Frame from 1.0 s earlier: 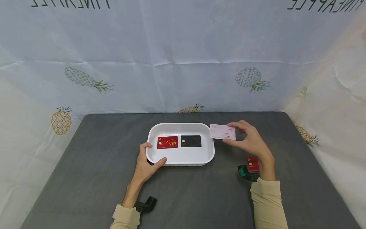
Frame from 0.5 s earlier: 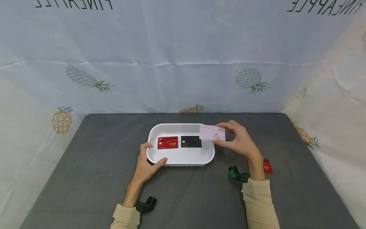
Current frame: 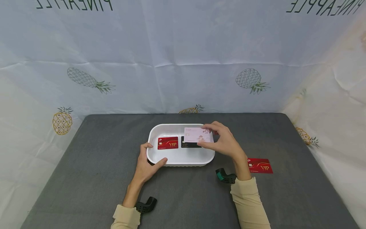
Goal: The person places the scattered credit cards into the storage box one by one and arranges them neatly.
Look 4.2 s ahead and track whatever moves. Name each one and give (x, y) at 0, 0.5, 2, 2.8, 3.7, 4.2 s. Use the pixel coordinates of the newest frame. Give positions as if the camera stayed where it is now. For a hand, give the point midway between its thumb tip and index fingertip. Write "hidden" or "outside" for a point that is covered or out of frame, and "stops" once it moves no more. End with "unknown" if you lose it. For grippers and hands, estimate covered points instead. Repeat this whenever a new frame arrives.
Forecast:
pink floral card: (197, 135) (181, 139) (168, 155) stops
right hand: (201, 138) (185, 142) (170, 157) (170, 157) (168, 155) (168, 154)

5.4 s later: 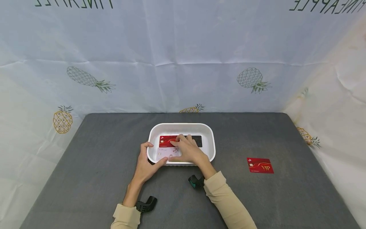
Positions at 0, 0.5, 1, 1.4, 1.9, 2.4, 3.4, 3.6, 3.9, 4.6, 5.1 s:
right hand: (168, 152) (167, 147) (171, 145) (183, 143) (203, 142) (221, 146) (262, 159) (267, 163) (268, 166) stops

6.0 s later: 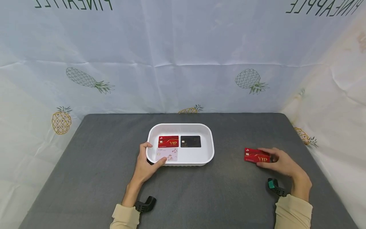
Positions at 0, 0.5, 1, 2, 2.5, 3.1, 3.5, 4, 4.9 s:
red VIP card: (257, 156) (253, 149) (243, 145) (211, 142) (193, 143) (190, 150) (191, 153) stops
right hand: (261, 159) (257, 152) (247, 148) (214, 144) (195, 144) (191, 151) (192, 155) stops

